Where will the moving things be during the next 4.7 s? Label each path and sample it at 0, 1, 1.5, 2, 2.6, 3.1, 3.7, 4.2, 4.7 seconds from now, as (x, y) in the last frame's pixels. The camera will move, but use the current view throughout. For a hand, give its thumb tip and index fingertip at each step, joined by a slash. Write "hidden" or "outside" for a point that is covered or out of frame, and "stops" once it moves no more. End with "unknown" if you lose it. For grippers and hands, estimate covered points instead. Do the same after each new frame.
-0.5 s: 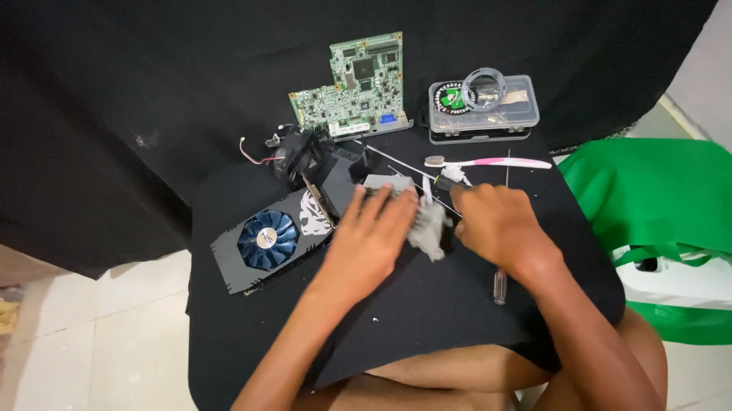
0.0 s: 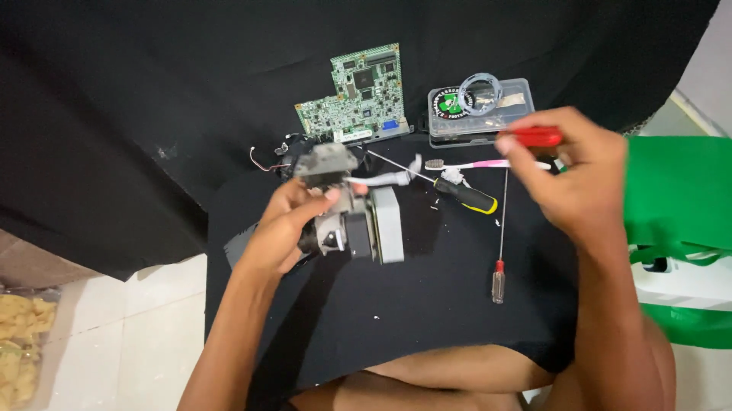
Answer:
grey metal optical assembly with heatsink and ribbon cable: (347, 211) (393, 252) (390, 251) (393, 251) (395, 254) (393, 253) (396, 250) (393, 249) (390, 249)
screwdriver with solid red handle: (512, 138) (495, 186) (462, 195) (443, 208) (441, 210) (430, 200) (432, 192) (397, 183) (406, 169)
left hand: (341, 192)/(352, 171) (403, 229)/(390, 233) (389, 210)/(407, 206) (418, 227)/(421, 221) (419, 227)/(426, 227) (422, 227)/(419, 229) (419, 222)/(415, 229) (413, 219)/(417, 220) (413, 218)/(412, 217)
right hand: (501, 141)/(510, 130) (492, 176)/(489, 173) (455, 189)/(455, 190) (429, 213)/(424, 199) (422, 206)/(445, 191) (409, 215)/(431, 176) (402, 196)/(423, 167) (399, 196)/(397, 160) (409, 198)/(402, 196)

